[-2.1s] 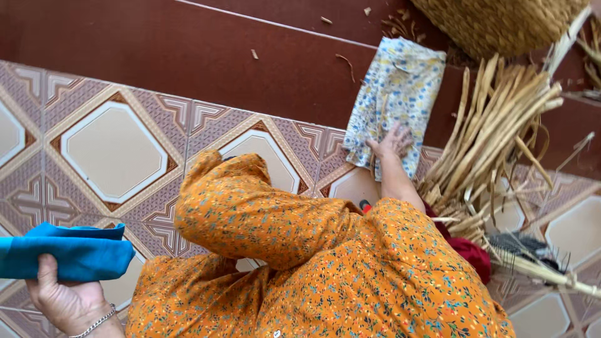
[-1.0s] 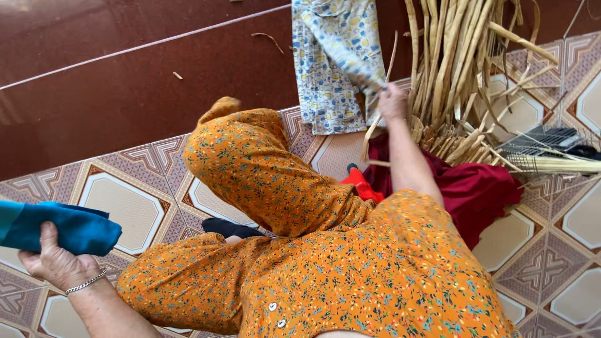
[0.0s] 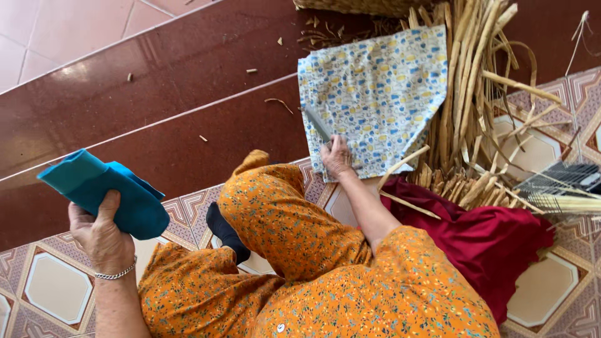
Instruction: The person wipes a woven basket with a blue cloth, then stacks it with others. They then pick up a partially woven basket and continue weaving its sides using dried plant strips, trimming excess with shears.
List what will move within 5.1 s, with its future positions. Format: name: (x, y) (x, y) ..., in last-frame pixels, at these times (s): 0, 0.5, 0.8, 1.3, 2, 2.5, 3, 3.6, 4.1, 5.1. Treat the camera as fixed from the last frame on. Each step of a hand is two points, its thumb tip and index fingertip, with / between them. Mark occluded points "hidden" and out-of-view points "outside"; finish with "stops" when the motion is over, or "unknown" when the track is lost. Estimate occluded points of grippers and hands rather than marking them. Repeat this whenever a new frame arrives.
folded blue cloth: (105, 194) (76, 251) (65, 275) (82, 229) (259, 22) (364, 1) outside (521, 71) (511, 44) outside
white patterned cloth: (374, 99) (354, 109) (290, 129) (317, 90) stops
knife: (319, 129) (290, 133) (246, 162) (356, 135) (387, 151) (376, 166) (367, 157) (369, 156) (394, 159) (382, 181)
left hand: (116, 194)/(93, 186) (83, 247)/(60, 243) (70, 269)/(45, 266) (89, 227)/(69, 217) (265, 29)/(260, 21) (360, 15)/outside outside (496, 79)/(512, 73) (487, 50)/(507, 42) outside
right hand: (323, 148)/(334, 138) (300, 154)/(302, 147) (245, 180)/(248, 171) (347, 152)/(357, 153) (366, 160)/(391, 158) (368, 164)/(388, 162) (367, 166)/(384, 162) (371, 164)/(386, 163) (383, 158)/(389, 163) (354, 186)/(373, 194)

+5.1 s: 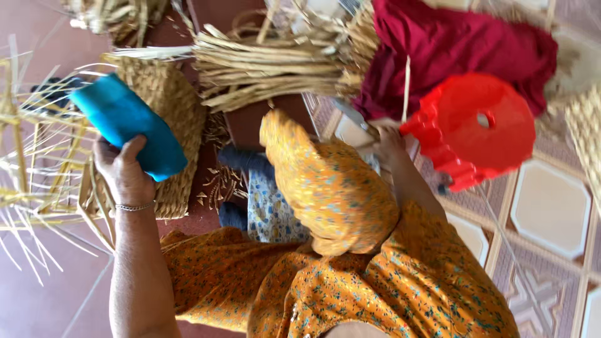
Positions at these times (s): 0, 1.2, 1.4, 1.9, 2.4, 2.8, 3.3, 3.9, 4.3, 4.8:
folded blue cloth: (130, 126) (133, 35) (144, 20) (247, 11) outside outside outside outside stops
knife: (359, 120) (337, 87) stops
partially woven basket: (160, 127) (160, 127) (160, 127) (160, 127) (160, 127) (160, 127) (160, 127) (160, 127) (148, 135) (177, 134)
left hand: (139, 137)/(116, 125) (134, 92)/(114, 85) (148, 83)/(135, 74) (241, 83)/(230, 69) (209, 103)/(208, 100) (210, 107)/(209, 104) (216, 109)/(215, 107) (162, 186)/(155, 200) (136, 182)/(127, 207) (190, 194)/(156, 217)
right hand: (369, 144)/(376, 125) (359, 94)/(359, 88) (354, 78)/(358, 72) (257, 65)/(250, 61) outside outside outside outside (217, 110)/(214, 107) (193, 69)/(203, 50)

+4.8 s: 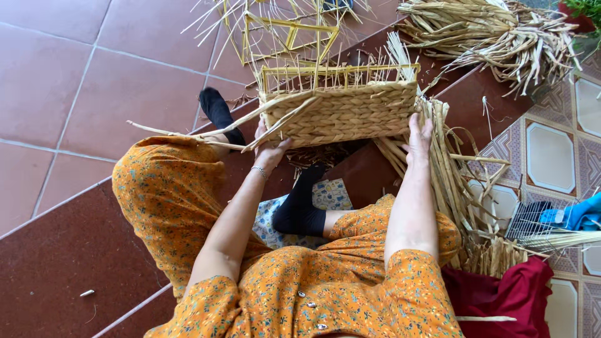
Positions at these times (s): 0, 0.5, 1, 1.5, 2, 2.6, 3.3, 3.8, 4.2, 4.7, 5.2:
partially woven basket: (338, 111) (303, 99) (296, 122) (293, 143) (291, 136) (295, 132) (297, 134) (295, 131) (298, 135) (290, 131) (295, 136)
left hand: (290, 141)/(262, 117) (243, 127)/(226, 112) (225, 156)/(209, 134) (226, 193)/(209, 189) (198, 130)/(185, 109) (221, 147)/(206, 137) (235, 110)/(233, 114) (235, 124)/(233, 108) (212, 130)/(206, 127) (209, 135)/(208, 117) (227, 103)/(225, 104)
right hand: (410, 116)/(427, 117) (372, 101)/(386, 98) (361, 141)/(375, 144) (344, 157)/(363, 150) (256, 113)/(256, 102) (242, 101)/(242, 97) (247, 108)/(242, 104) (238, 111)/(234, 106) (237, 104)/(240, 106) (228, 105)/(222, 100) (235, 107)/(231, 105)

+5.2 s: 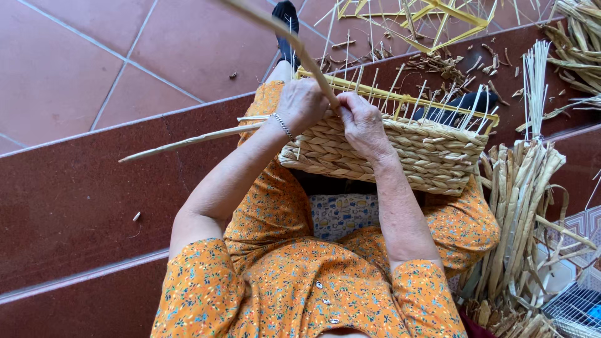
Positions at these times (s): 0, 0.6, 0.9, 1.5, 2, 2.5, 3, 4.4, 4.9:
left hand: (328, 92)/(325, 91) (294, 98)/(283, 86) (290, 98)/(279, 100) (290, 99)/(291, 94) (314, 97)/(309, 98) (293, 105)/(291, 79) (289, 116)/(274, 105) (283, 86)/(290, 75) (267, 79)/(270, 82)
right hand: (339, 105)/(335, 101) (326, 101)/(329, 102) (329, 96)/(333, 95) (317, 109)/(317, 102) (328, 100)/(327, 96) (312, 106)/(310, 101) (309, 91)/(310, 83) (322, 76)/(333, 65) (371, 76)/(376, 69)

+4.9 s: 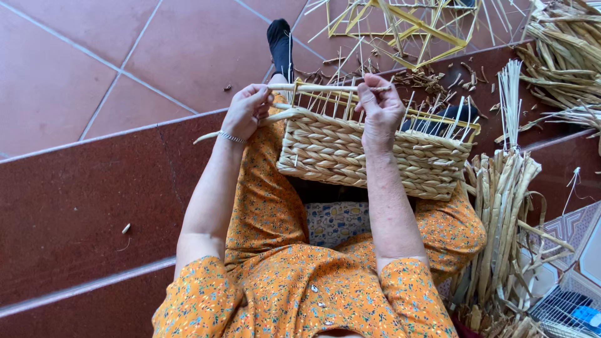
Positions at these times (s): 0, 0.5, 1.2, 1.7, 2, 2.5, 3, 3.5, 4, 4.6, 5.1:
partially woven basket: (374, 152) (363, 156) (331, 129) (344, 135) (361, 145) (368, 149) (363, 150) (347, 141) (364, 153) (379, 173) (376, 176)
large black shears: hidden hidden hidden hidden hidden (513, 210) (513, 210) (543, 223) (582, 240) (588, 193) (329, 110)
left hand: (266, 89)/(268, 92) (241, 88)/(238, 92) (221, 96)/(224, 99) (251, 67)/(254, 69) (302, 81)/(300, 85) (322, 87)/(320, 90) (316, 88)/(315, 92) (286, 84)/(281, 87) (294, 92)/(293, 101) (307, 105)/(306, 105) (311, 123)/(315, 125)
right hand: (364, 87)/(369, 80) (409, 133)/(408, 126) (508, 255)/(523, 257) (488, 239)/(482, 236) (520, 222)/(517, 222) (494, 219)/(500, 217) (508, 213)/(521, 210) (509, 217)/(505, 222) (598, 250)/(589, 258) outside (377, 125)/(363, 137)

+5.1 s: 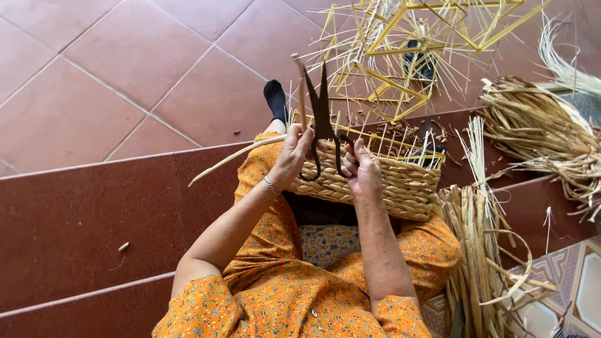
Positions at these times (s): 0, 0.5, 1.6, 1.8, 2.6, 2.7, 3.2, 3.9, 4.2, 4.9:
partially woven basket: (362, 177) (362, 174) (361, 171) (362, 171) (359, 170) (360, 171) (358, 173) (362, 154) (372, 150) (375, 146)
large black shears: (323, 127) (322, 120) (363, 154) (365, 147) (495, 296) (486, 318) (449, 334) (492, 228) (477, 203) (453, 191)
left hand: (309, 132)/(312, 136) (318, 131)/(321, 136) (321, 131)/(321, 127) (322, 133)/(321, 129) (272, 121)/(273, 131) (271, 126)/(265, 136) (288, 137)/(284, 129) (332, 158)/(328, 125) (343, 142)/(341, 122) (411, 153)/(409, 153)
right hand: (361, 140)/(350, 149) (315, 163)/(334, 141) (370, 177)/(354, 150) (364, 169)/(359, 145) (483, 290)/(489, 297) (469, 312)/(478, 323) (441, 337)/outside (470, 237)/(495, 232) (463, 223)/(483, 207) (448, 212)/(459, 190)

